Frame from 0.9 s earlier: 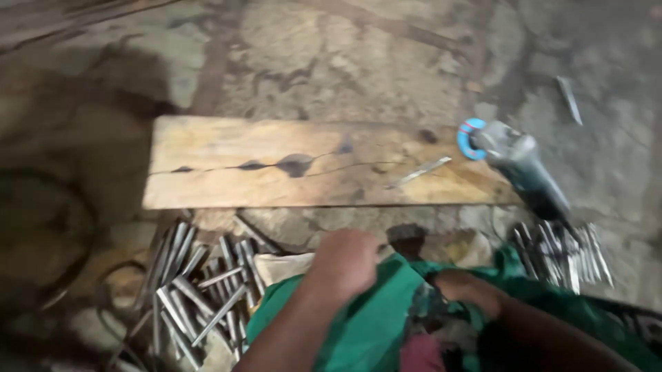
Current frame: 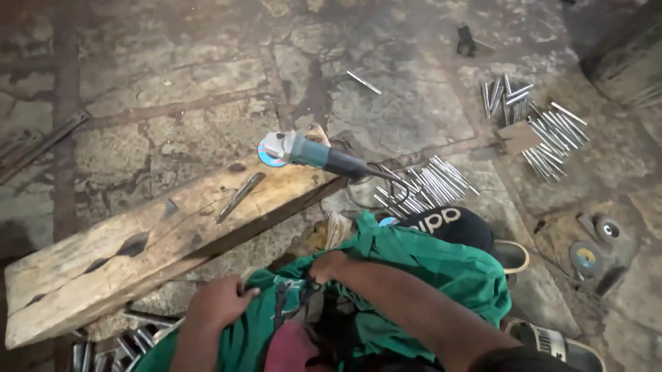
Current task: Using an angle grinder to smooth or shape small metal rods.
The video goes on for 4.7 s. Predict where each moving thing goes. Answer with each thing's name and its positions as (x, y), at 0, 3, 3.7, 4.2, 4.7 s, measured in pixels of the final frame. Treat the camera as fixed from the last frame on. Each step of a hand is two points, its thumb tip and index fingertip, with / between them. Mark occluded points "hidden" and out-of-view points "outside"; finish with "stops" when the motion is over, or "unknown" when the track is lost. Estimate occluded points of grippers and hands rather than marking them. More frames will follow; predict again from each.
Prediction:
tapered steel rod: (240, 197) (240, 197) (240, 197) (240, 197) (221, 176)
green cloth: (362, 295) (421, 281) (287, 278) (290, 296) (278, 296)
left hand: (259, 292)/(239, 294) (289, 258)/(282, 239) (249, 242)/(234, 225) (248, 239)/(233, 226) (243, 230)/(229, 225)
right hand: (322, 283)/(316, 280) (312, 260)/(311, 257) (298, 277)/(298, 267) (292, 298)/(288, 284) (226, 197)/(215, 163)

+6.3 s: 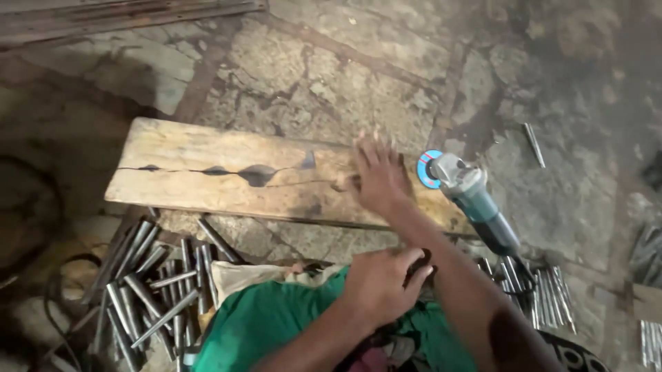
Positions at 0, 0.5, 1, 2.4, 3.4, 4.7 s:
tapered steel rod: (360, 181) (368, 204) hidden (361, 156) (350, 184) (360, 191)
left hand: (429, 268)/(420, 257) (426, 275)/(419, 260) (417, 264)/(411, 255) (397, 248)/(394, 238) (357, 209)/(356, 200) (337, 182)/(317, 163)
right hand: (347, 179)/(357, 143) (347, 228)/(360, 189) (341, 141)/(352, 114) (337, 129)/(354, 105) (309, 175)/(336, 138) (354, 221)/(345, 200)

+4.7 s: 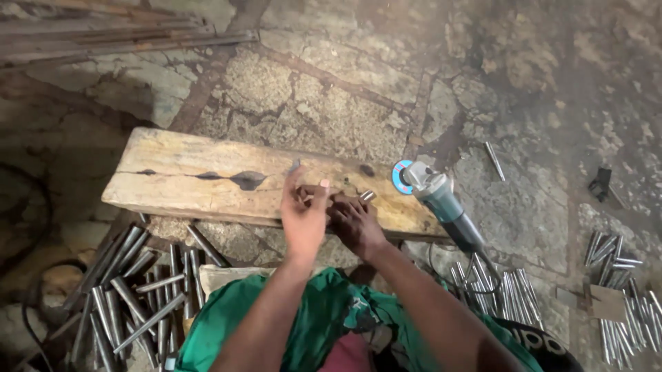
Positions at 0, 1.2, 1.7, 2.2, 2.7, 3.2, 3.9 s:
tapered steel rod: (343, 197) (347, 239) (341, 241) (334, 244) (335, 234) (337, 225) (354, 239)
left hand: (324, 186)/(307, 170) (315, 219)/(366, 207) (283, 217)/(348, 199) (275, 216)/(365, 191) (285, 218)/(347, 191) (284, 208)/(355, 190) (341, 210)/(377, 196)
right hand: (336, 228)/(329, 208) (334, 219)/(370, 173) (324, 247)/(327, 185) (432, 216)/(398, 150) (303, 230)/(330, 182) (324, 227)/(351, 180) (374, 234)/(365, 200)

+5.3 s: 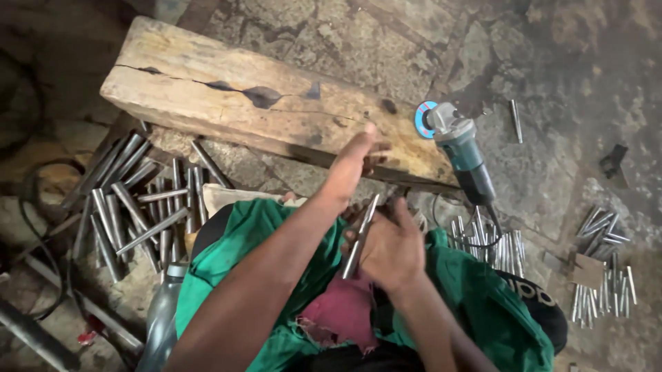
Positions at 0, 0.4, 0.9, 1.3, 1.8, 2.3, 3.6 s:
tapered steel rod: (361, 237) (390, 230) (383, 185) (386, 188) (410, 218) stops
left hand: (364, 134)/(382, 136) (403, 200)/(407, 205) (381, 154)/(390, 158) (376, 171)/(379, 172) (388, 217)/(399, 207) (396, 219)/(405, 206) (399, 219)/(394, 224)
right hand: (403, 199)/(362, 211) (409, 200)/(395, 196) (381, 220)/(374, 221) (418, 219)/(423, 204) (449, 236)/(452, 220) (448, 236)/(452, 218) (439, 237)/(447, 219)

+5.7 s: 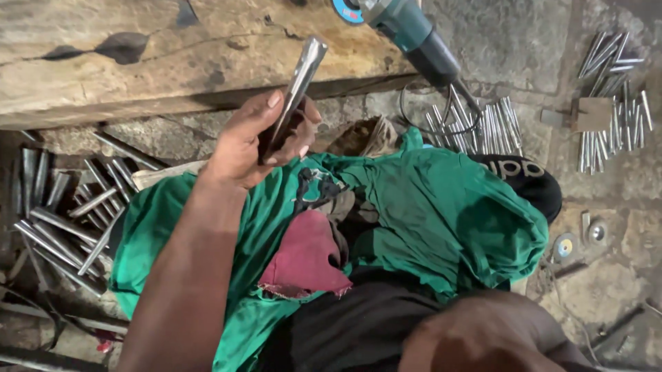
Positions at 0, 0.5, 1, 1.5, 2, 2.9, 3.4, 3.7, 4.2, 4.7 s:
tapered steel rod: (295, 95) (297, 89) (302, 83) (294, 81) (318, 126) (357, 164) (362, 159) (380, 149) stops
clear safety glasses: hidden hidden hidden (458, 240) (446, 278) (449, 272) stops
left hand: (273, 91)/(313, 118) (277, 102)/(313, 116) (301, 112)/(318, 117) (294, 99)/(315, 99) (299, 127)/(341, 155) (329, 179)/(336, 160) (327, 175)/(328, 157) (321, 164)/(324, 145) (315, 156)/(321, 134) (320, 154)/(321, 137)

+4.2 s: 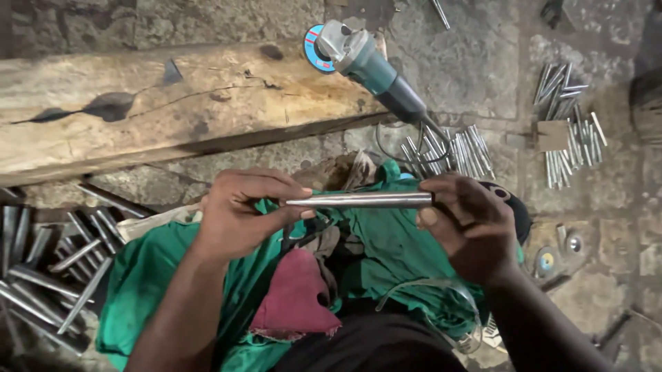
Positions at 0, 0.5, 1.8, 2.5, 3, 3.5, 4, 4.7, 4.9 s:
tapered steel rod: (362, 200) (361, 199) (353, 201) (352, 204) (352, 204) (357, 207) (356, 211) (350, 214) (350, 214)
left hand: (301, 213)/(306, 193) (306, 212)/(306, 199) (305, 214)/(312, 194) (308, 215)/(311, 198) (311, 213)/(312, 205) (310, 212)/(309, 218) (306, 209)/(299, 239) (293, 198)/(283, 248) (294, 200)/(284, 249)
right hand: (428, 212)/(428, 184) (425, 209)/(422, 184) (410, 210)/(412, 192) (406, 215)/(412, 195) (403, 216)/(409, 194) (402, 214)/(409, 193) (399, 217)/(408, 196) (396, 223)/(404, 196) (395, 221)/(405, 194)

